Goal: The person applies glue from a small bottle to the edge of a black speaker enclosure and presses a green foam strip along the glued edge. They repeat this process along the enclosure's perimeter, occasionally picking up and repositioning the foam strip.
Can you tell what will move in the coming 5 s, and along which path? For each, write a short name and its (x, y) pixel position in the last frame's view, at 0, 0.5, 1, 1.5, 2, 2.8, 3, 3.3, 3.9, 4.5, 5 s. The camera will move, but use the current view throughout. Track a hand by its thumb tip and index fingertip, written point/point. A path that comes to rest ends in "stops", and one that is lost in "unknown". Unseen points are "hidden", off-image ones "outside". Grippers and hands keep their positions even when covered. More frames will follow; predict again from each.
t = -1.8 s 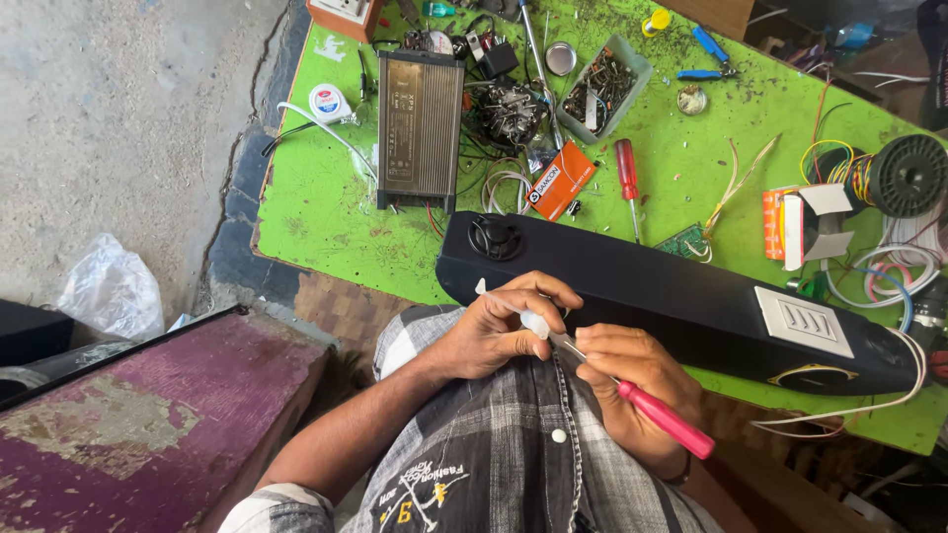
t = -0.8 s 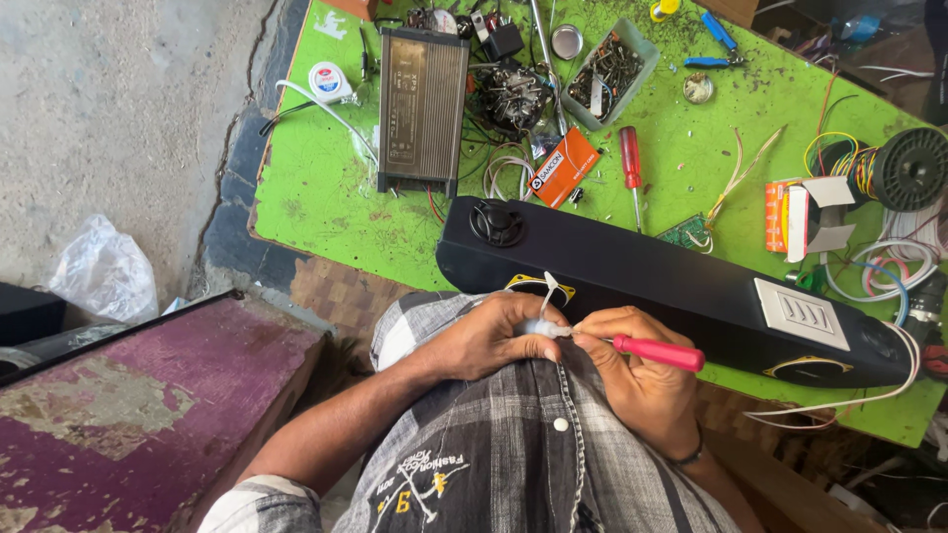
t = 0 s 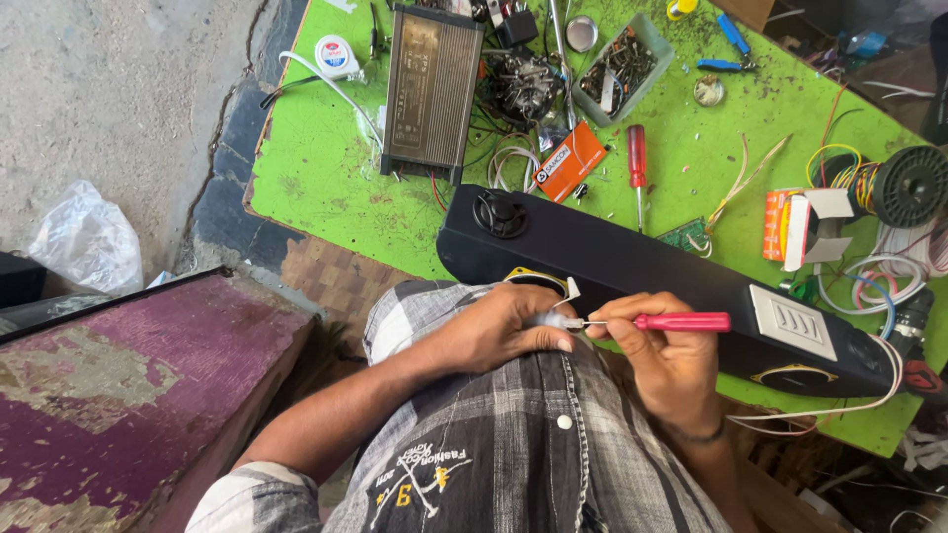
small white glue bottle: (552, 320) (548, 314) (550, 323) (537, 325) (531, 302) (575, 257) (626, 208) (609, 203) (636, 268) (625, 309) (634, 306)
small pink screwdriver: (662, 321) (646, 334) (640, 346) (945, 458) (710, 174) (675, 169) stops
long black speaker enclosure: (667, 289) (667, 289) (667, 289) (667, 289) (667, 289) (667, 289) (667, 289) (685, 302) (695, 342) (659, 354) (659, 354)
green and white strip: hidden hidden hidden hidden hidden hidden hidden hidden (570, 230) (663, 330) (667, 312)
left hand: (568, 347)/(568, 327) (565, 337)/(568, 328) (567, 360)/(567, 330) (566, 352)/(569, 326) (546, 340)/(557, 315) (566, 273)/(580, 237) (538, 196)/(530, 169) (515, 182)/(495, 174) (508, 256)/(494, 251) (483, 224)/(481, 212) (523, 262)/(524, 252)
right hand: (616, 325)/(614, 319) (603, 323)/(604, 313) (596, 337)/(596, 331) (844, 395)/(845, 382) (688, 165)/(696, 172) (556, 270)/(575, 243) (606, 213)/(618, 204) (597, 199)/(611, 196) (620, 270)/(643, 260) (606, 310)/(628, 298) (620, 308)/(631, 300)

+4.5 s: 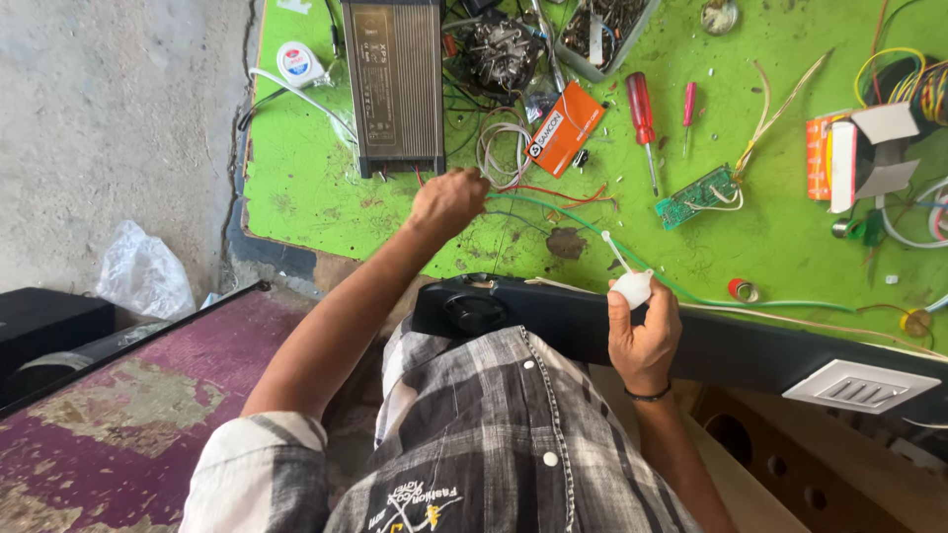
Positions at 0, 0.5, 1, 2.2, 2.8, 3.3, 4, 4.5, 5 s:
small white glue bottle: (633, 287) (642, 283) (558, 269) (559, 244) (603, 230) (563, 255) (591, 254) (546, 279) (545, 270)
green and white strip: (689, 299) (687, 282) (541, 263) (542, 237) (574, 244) (548, 239) (558, 239) (587, 244) (573, 237)
left hand: (477, 212)/(473, 200) (519, 248)/(520, 238) (507, 276)/(518, 260) (514, 235)/(521, 230) (512, 241)/(528, 237) stops
right hand: (611, 291)/(635, 275) (625, 288)/(639, 276) (544, 281)/(552, 262) (546, 258)/(557, 240) (591, 244)/(597, 227) (551, 270)/(567, 239) (584, 269)/(592, 234) (540, 290)/(544, 270) (539, 277)/(545, 257)

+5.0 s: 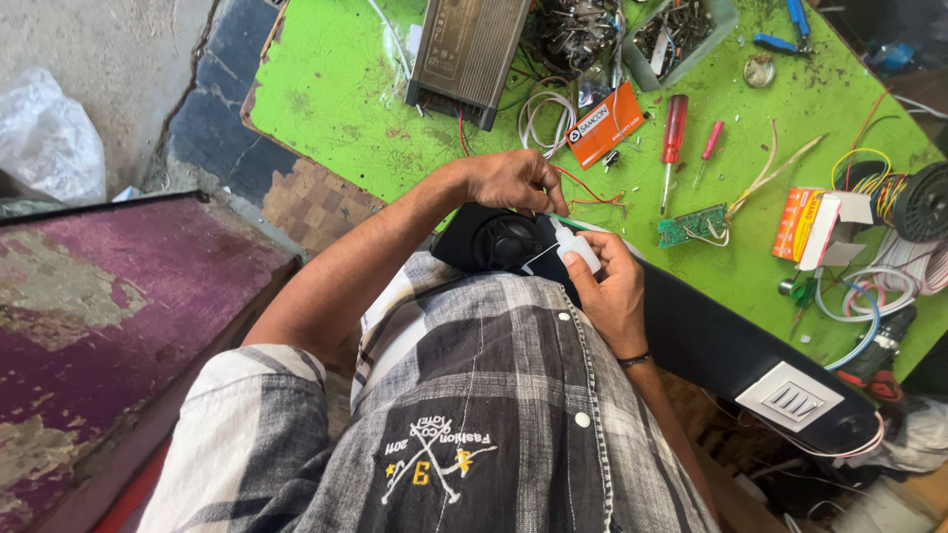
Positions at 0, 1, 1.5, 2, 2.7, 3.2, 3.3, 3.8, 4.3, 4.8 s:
small white glue bottle: (576, 249) (577, 244) (580, 245) (580, 235) (580, 225) (682, 238) (751, 235) (649, 180) (655, 172) (655, 172)
green and white strip: (595, 228) (593, 224) (593, 222) (595, 213) (601, 205) (613, 215) (617, 219) (628, 235) (623, 243) (580, 230)
left hand: (551, 210)/(561, 213) (555, 209)/(566, 211) (555, 207)/(567, 209) (557, 198)/(570, 201) (562, 189)/(574, 190) (559, 190)/(570, 192) (556, 191)/(568, 194) (551, 201)/(561, 207) (545, 209)/(555, 213) (544, 209)/(554, 215)
right hand: (570, 254)/(578, 237) (570, 249)/(581, 233) (571, 248)/(582, 232) (569, 237)/(584, 223) (568, 228)/(585, 213) (692, 252)/(698, 220) (743, 243)/(759, 218) (635, 180)/(655, 158) (675, 194)/(692, 161) (611, 246)/(593, 228)

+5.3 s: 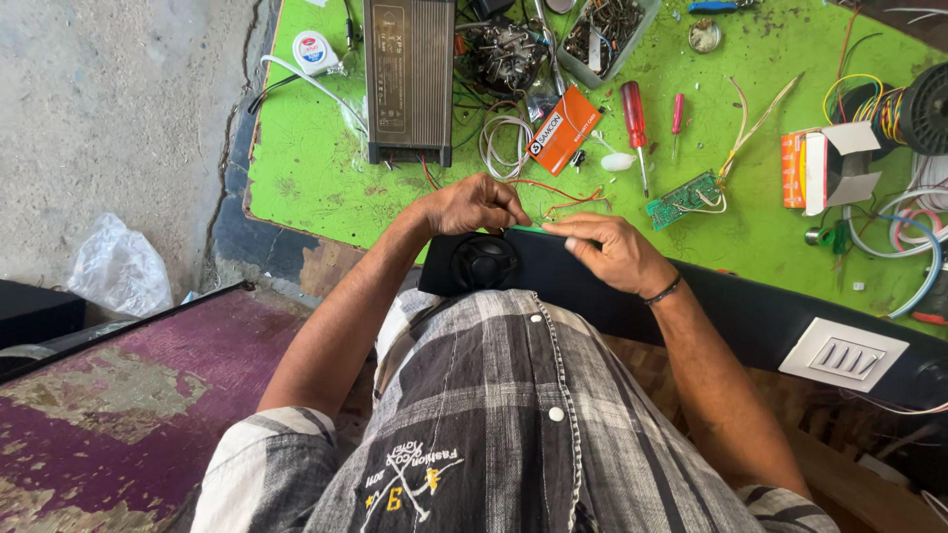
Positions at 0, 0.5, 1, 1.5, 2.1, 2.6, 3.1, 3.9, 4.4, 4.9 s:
green and white strip: (548, 232) (548, 230) (548, 231) (551, 233) (546, 232) (542, 229) (544, 230) (545, 230) (552, 230) (609, 241)
left hand: (513, 222)/(525, 222) (513, 221)/(525, 222) (506, 225)/(533, 219) (506, 224)/(531, 228) (511, 222)/(529, 227) (511, 222)/(530, 227) (509, 221)/(528, 226) (511, 221)/(528, 227) (510, 222)/(531, 226) (533, 231)/(530, 224)
right hand: (568, 244)/(549, 227) (561, 240)/(552, 225) (561, 241)/(553, 228) (561, 243)/(552, 226) (561, 243)/(549, 228) (563, 239)/(551, 224) (561, 241)/(551, 225) (560, 241)/(550, 227) (565, 240)/(560, 226) (617, 255)/(608, 236)

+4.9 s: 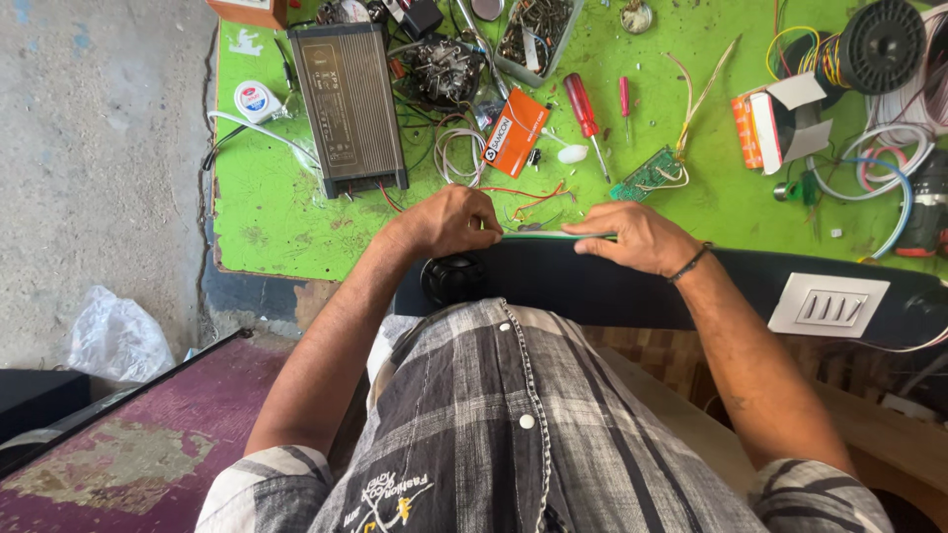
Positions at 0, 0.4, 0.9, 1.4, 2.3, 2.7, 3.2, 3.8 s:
green and white strip: (570, 235) (578, 236) (550, 232) (540, 235) (550, 231) (546, 231) (545, 231) (617, 223)
left hand: (493, 239)/(491, 233) (503, 235)/(501, 231) (505, 230)/(519, 232) (509, 233)/(520, 229) stops
right hand: (580, 248)/(569, 231) (601, 242)/(591, 229) (560, 239)/(560, 231) (549, 238)/(542, 229) (560, 237)/(551, 227) (558, 238)/(545, 226) (560, 233)/(551, 224) (652, 223)/(651, 215)

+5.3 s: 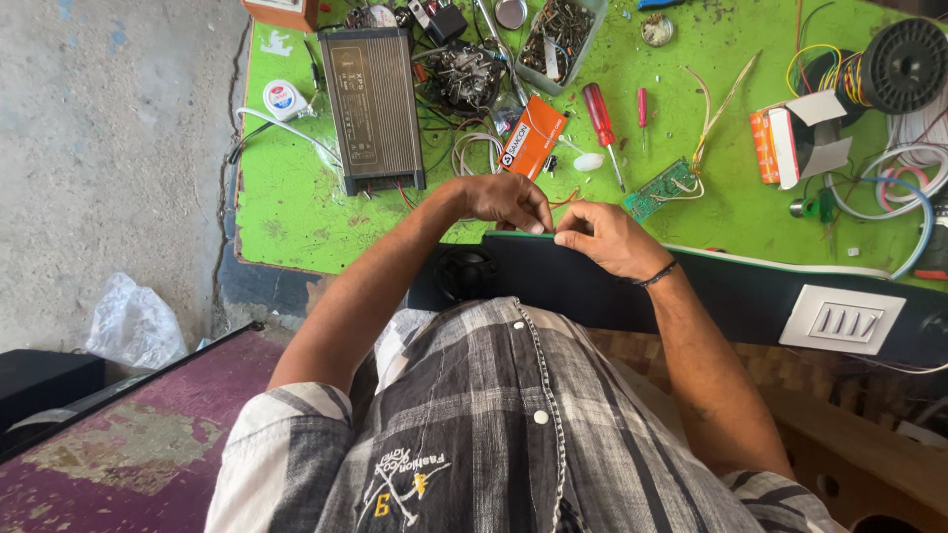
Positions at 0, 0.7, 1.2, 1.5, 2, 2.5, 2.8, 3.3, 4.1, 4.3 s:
small white glue bottle: (588, 161) (588, 161) (588, 161) (589, 161) (636, 213) (633, 242) (626, 251) (617, 263) (584, 294) (582, 277)
green and white strip: (674, 249) (678, 252) (655, 243) (655, 242) (702, 250) (696, 245) (691, 245) (686, 248) (678, 248) (676, 247)
right hand: (559, 239)/(567, 235) (647, 125)/(652, 125) (572, 177)/(584, 122) (572, 167)/(588, 146) (627, 223)/(638, 203) (624, 253)/(635, 233) (619, 261)/(630, 241) (610, 272)/(617, 250) (586, 298)/(574, 276) (580, 285)/(582, 267)

